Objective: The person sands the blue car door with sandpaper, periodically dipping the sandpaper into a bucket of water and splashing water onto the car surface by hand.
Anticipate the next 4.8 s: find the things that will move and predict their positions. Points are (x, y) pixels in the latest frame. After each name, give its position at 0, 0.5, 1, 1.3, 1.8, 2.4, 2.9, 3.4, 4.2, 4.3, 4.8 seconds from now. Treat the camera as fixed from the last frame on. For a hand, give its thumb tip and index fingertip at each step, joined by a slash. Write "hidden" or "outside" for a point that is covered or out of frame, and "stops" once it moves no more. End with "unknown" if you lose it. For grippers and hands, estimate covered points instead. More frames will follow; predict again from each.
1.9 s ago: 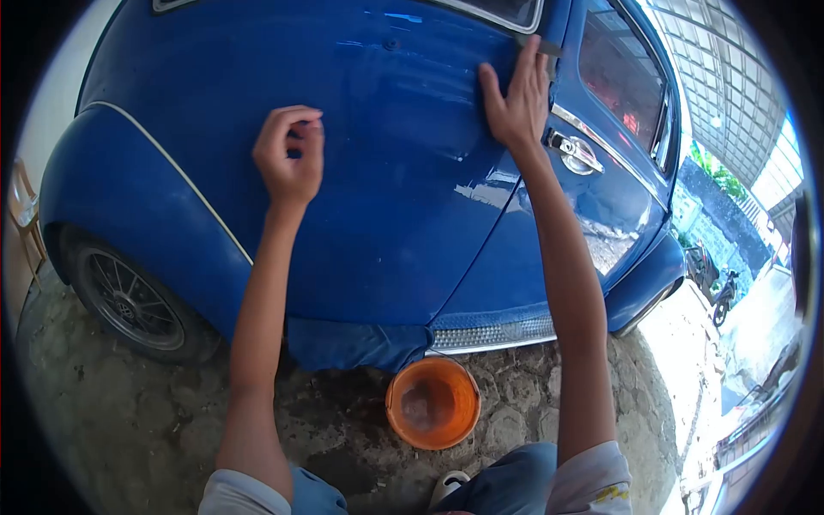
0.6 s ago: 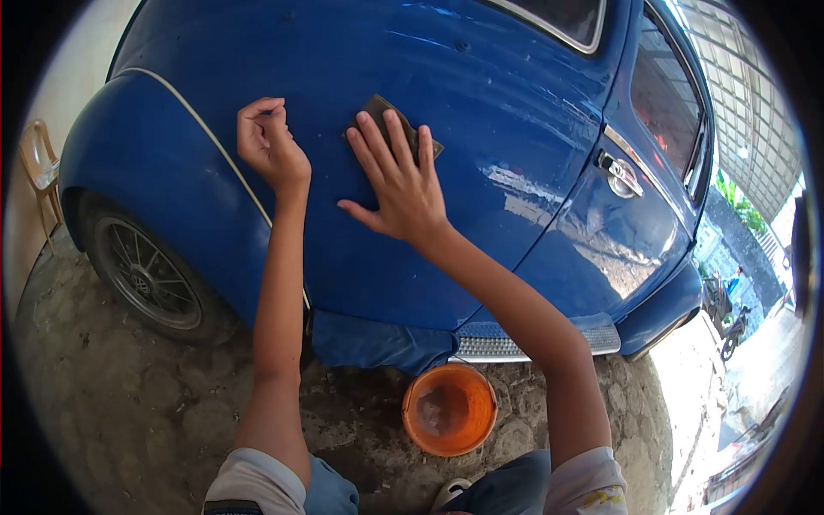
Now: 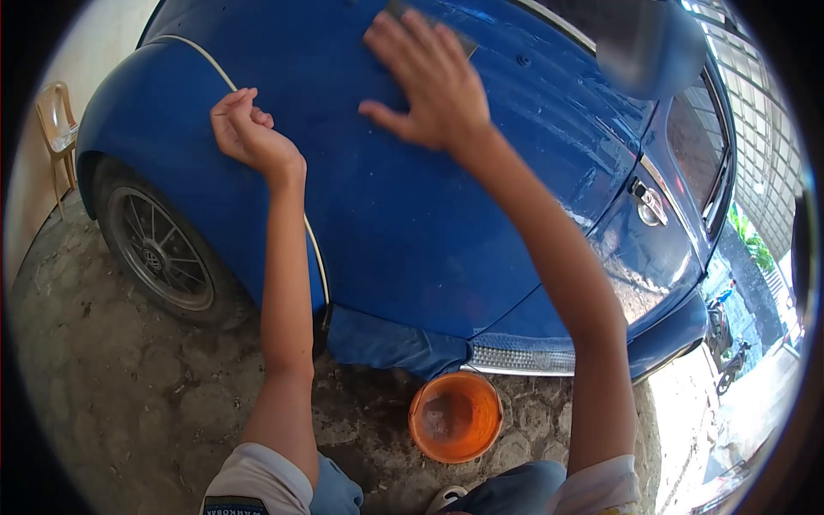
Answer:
olive-brown sandpaper sheet: (430, 36) (370, 176) (314, 103) (353, 231) (332, 177) (351, 100) (334, 175) (251, 105) (356, 193) (365, 199) (382, 218)
left hand: (246, 94)/(247, 87) (225, 106)/(222, 101) (178, 128)/(177, 120) (164, 111)/(168, 104) (187, 98)/(189, 88) (212, 93)/(214, 90) (275, 112)/(279, 106) (299, 64)/(247, 49) (409, 235)/(373, 178) (403, 256)/(394, 199) (405, 228)/(391, 174)
right hand: (363, 101)/(385, 27) (336, 236)/(331, 177) (275, 164)/(279, 106) (345, 296)/(329, 243) (293, 256)/(300, 182) (290, 168)/(316, 94) (340, 299)/(336, 257) (458, 211)/(457, 182) (461, 219)/(459, 186) (459, 219)/(458, 185) (467, 228)/(466, 195)

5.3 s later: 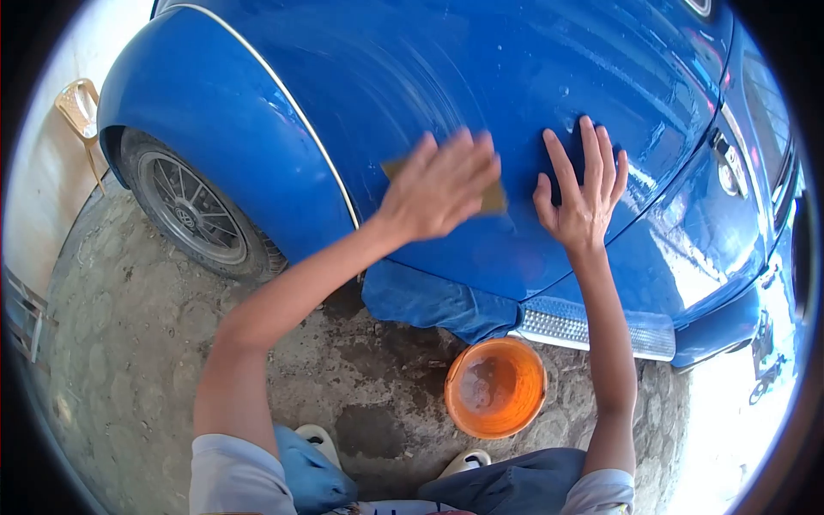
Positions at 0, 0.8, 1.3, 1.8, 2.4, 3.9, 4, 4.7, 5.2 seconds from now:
olive-brown sandpaper sheet: (451, 184) (453, 135) (475, 247) (482, 176) hidden (216, 11) (208, 16) (415, 118) (433, 303)
left hand: (480, 209)/(494, 160) (441, 83)/(428, 15) (472, 248)/(502, 231) (482, 217)/(499, 173) (487, 349)/(500, 355) outside outside (413, 121)/(418, 106) (429, 300)/(435, 295)
right hand: (545, 175)/(542, 134) (568, 197)/(562, 159) (566, 197)/(561, 161) (566, 198)/(560, 162) (512, 360)/(505, 352) outside outside (467, 93)/(462, 29) (491, 324)/(472, 309)

